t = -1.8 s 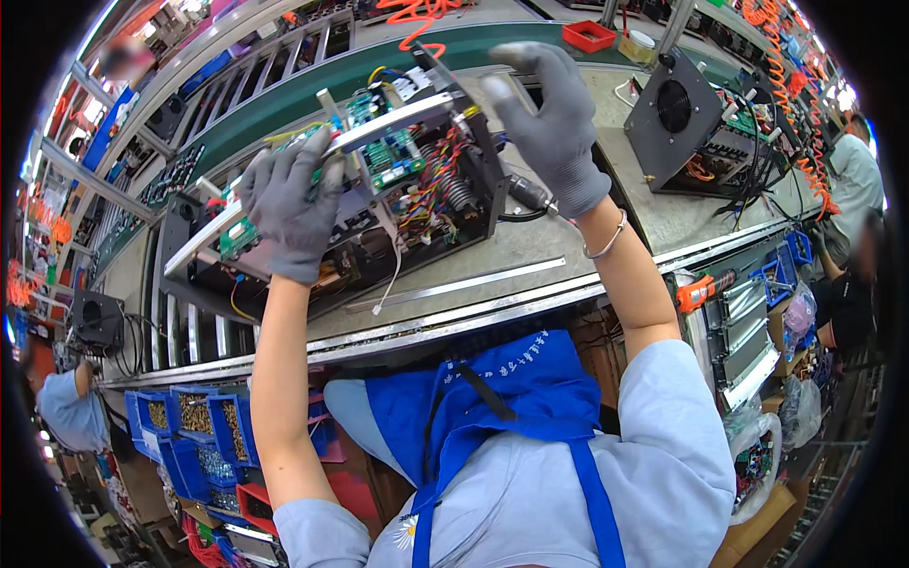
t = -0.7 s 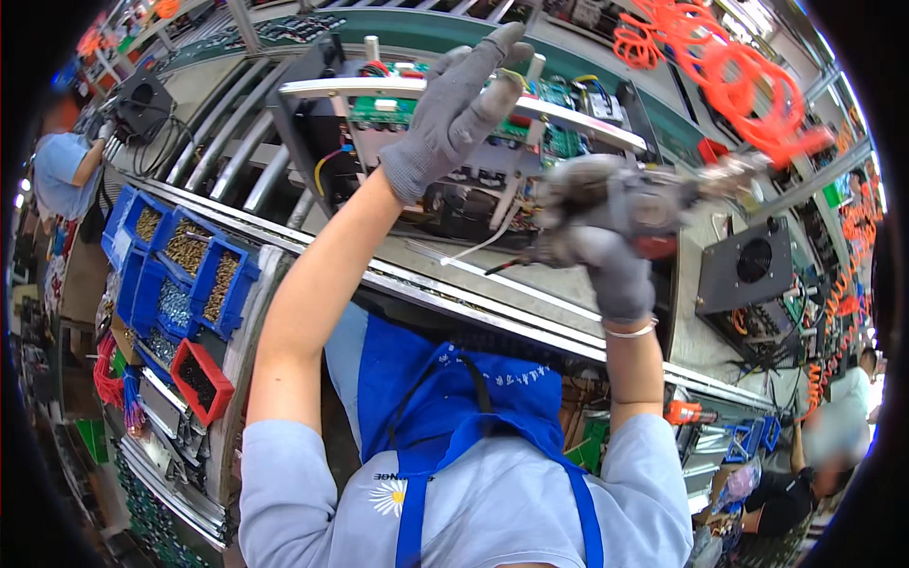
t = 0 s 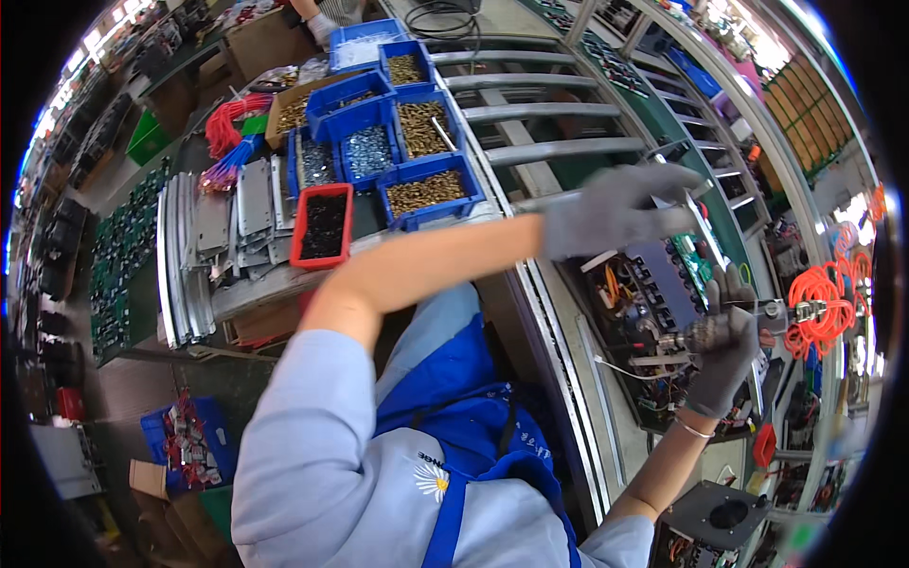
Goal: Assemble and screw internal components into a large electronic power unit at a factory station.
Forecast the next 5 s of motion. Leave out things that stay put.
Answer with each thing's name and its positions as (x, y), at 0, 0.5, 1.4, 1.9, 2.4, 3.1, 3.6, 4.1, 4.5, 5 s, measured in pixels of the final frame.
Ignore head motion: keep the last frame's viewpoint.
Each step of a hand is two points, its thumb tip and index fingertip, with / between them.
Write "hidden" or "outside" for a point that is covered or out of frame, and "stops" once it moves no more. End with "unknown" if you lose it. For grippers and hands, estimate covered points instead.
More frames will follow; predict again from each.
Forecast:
pneumatic screwdriver with orange coiled hose: (741, 324) (742, 309) (749, 271) (746, 267) (756, 232) (759, 210) stops
left hand: (680, 218)/(689, 182) (333, 243)/(333, 229) (470, 149)/(476, 141) (593, 152)/(598, 153) (604, 173)/(606, 169) (636, 121)/(644, 133) (666, 109)/(670, 120) (677, 122)/(679, 128) (674, 127)/(676, 154) (558, 228)/(567, 250)
right hand: (742, 311)/(738, 278) (758, 298)/(754, 254) (768, 262)/(766, 234) (767, 257)/(765, 230) (786, 224)/(781, 201) (784, 204)/(777, 189) (793, 217)/(788, 201) stops

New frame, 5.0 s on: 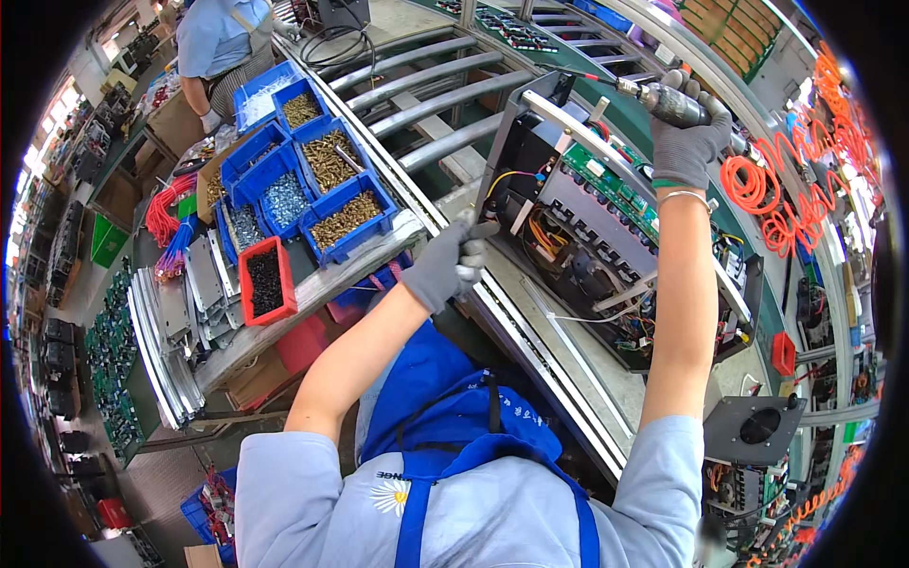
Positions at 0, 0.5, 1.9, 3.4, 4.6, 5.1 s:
pneumatic screwdriver with orange coiled hose: (679, 106) (681, 110) (687, 107) outside (731, 68) (626, 457)
left hand: (469, 206)/(488, 224) (493, 167)/(497, 175) (528, 105)/(509, 106) (538, 116)/(540, 87) (486, 108)/(495, 111) (496, 352)/(507, 362)
right hand: (709, 99)/(700, 88) (711, 98)/(698, 85) (717, 91)/(710, 74) outside (742, 45)/(701, 21) (616, 461)/(658, 412)

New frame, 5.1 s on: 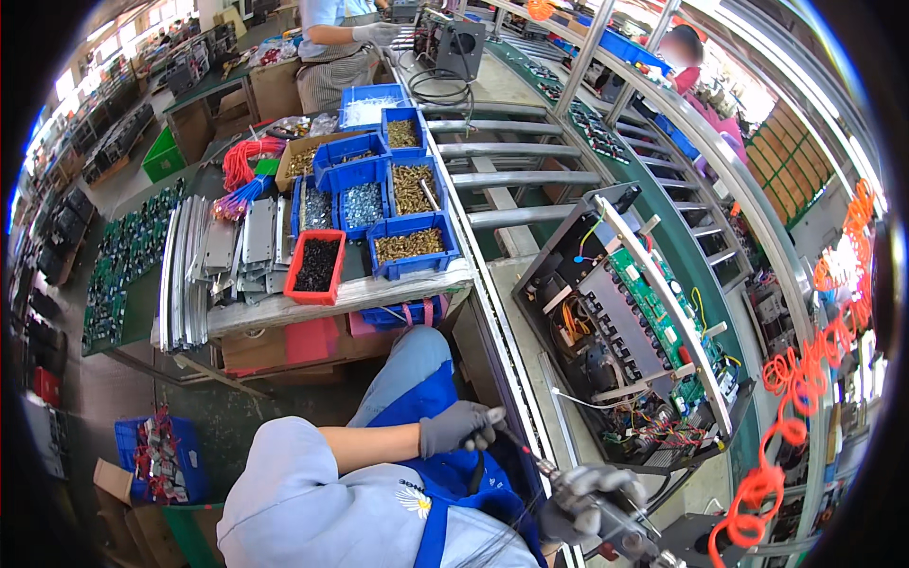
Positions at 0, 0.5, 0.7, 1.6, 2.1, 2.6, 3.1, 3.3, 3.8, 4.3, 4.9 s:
pneumatic screwdriver with orange coiled hose: (599, 514) (576, 499) (574, 502) (596, 538) outside outside (793, 511) (806, 477) (810, 449) (800, 413) (763, 441)
left hand: (499, 409)/(503, 422) (489, 419)/(496, 435) (485, 416)/(492, 435) (514, 419)/(515, 438) (615, 430)/(603, 456) (710, 471)/(744, 412) (708, 456)/(730, 411) (708, 455)/(728, 409) (710, 454)/(726, 410) (707, 454)/(728, 410) (723, 435)/(750, 392)
right hand: (591, 514)/(635, 482) (554, 498)/(601, 466) (556, 500)/(603, 469) (568, 532)/(621, 504) outside unknown

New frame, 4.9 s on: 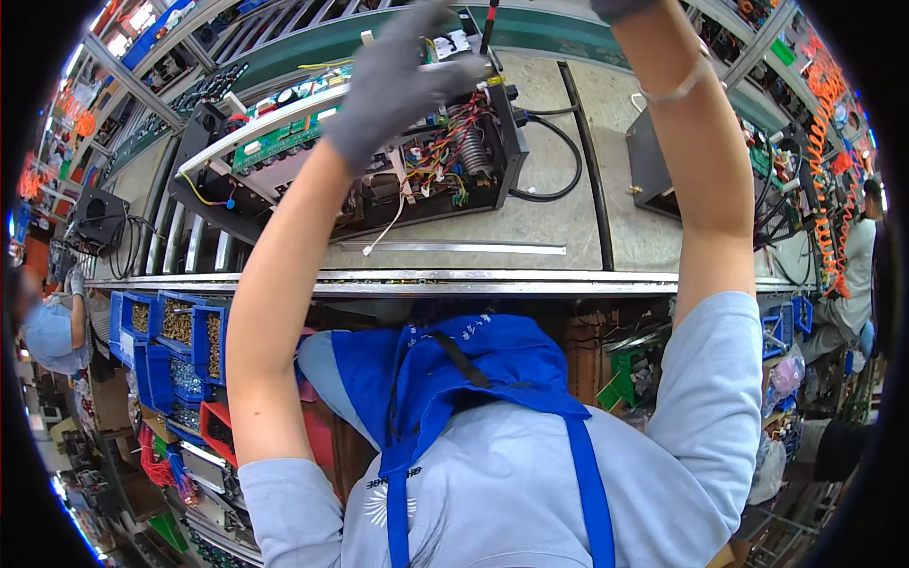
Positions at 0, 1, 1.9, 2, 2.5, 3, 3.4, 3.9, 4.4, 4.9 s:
pneumatic screwdriver with orange coiled hose: (491, 17) (525, 170) (447, 305) (420, 308) (424, 302) (426, 311) (429, 308) (428, 309) (457, 279) (500, 193)
left hand: (481, 74)/(444, 17) (171, 187)/(188, 171) (414, 305)/(414, 283) (386, 311)/(382, 286) (194, 363)/(187, 358) (193, 373)/(194, 369) (182, 369)/(184, 369) (186, 359)/(187, 345) (174, 371)/(176, 358) (253, 122)/(274, 101)

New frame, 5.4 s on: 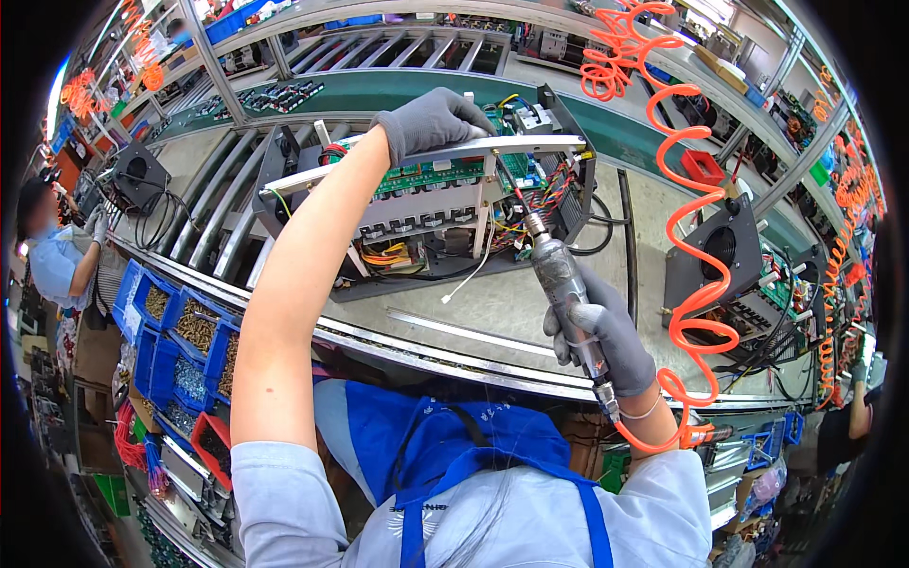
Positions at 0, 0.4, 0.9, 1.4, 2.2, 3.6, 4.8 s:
pneumatic screwdriver with orange coiled hose: (568, 295) (567, 297) (563, 300) (559, 299) (414, 333) (371, 331) (334, 347)
left hand: (483, 139)/(490, 134) (482, 142)/(489, 135) (478, 142)/(490, 136) (489, 122)/(488, 140) (282, 119)/(300, 115) (310, 170)/(327, 159) (319, 161)/(320, 160)
right hand: (578, 312)/(552, 262) (579, 309)/(549, 269) (606, 275)/(535, 269) (586, 264)/(540, 281) (417, 328)/(393, 306) (384, 306)/(351, 334) (341, 300)/(306, 344)

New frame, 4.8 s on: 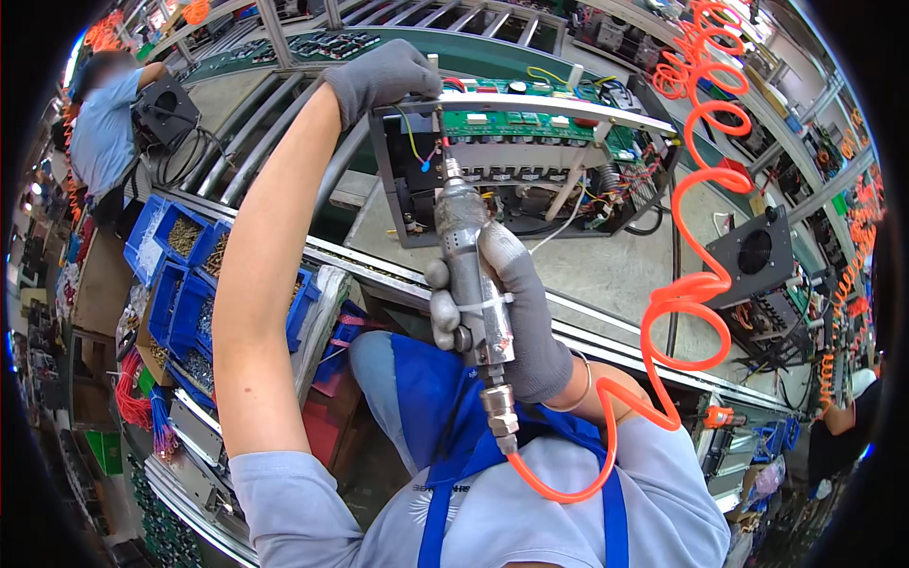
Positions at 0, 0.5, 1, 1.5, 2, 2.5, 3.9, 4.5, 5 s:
open black power unit with circuit boards: (523, 156) (523, 156) (523, 156) (523, 156) (499, 160) (487, 137) (498, 135) (469, 128) (409, 138)
pneumatic screwdriver with orange coiled hose: (472, 273) (657, 342) (697, 367) (705, 346) stops
long silver support rail: (540, 105) (540, 105) (540, 105) (540, 105) (540, 105) (530, 88) (517, 79) (504, 57) (397, 49)
left hand: (433, 92)/(425, 93) (401, 52)/(410, 60) (234, 222)/(235, 202) (212, 285)/(203, 274) (281, 208)/(258, 199) (365, 105)/(328, 102) (483, 46)/(467, 34) (423, 107)/(419, 109) (308, 104)/(327, 101)
right hand: (494, 222)/(436, 269) (685, 322)/(655, 325) (693, 360)/(702, 351) (700, 330)/(706, 315) (628, 103)/(638, 81) (595, 101)/(607, 116) (627, 167)/(624, 161) (523, 201)/(528, 207) (543, 110)/(549, 108)

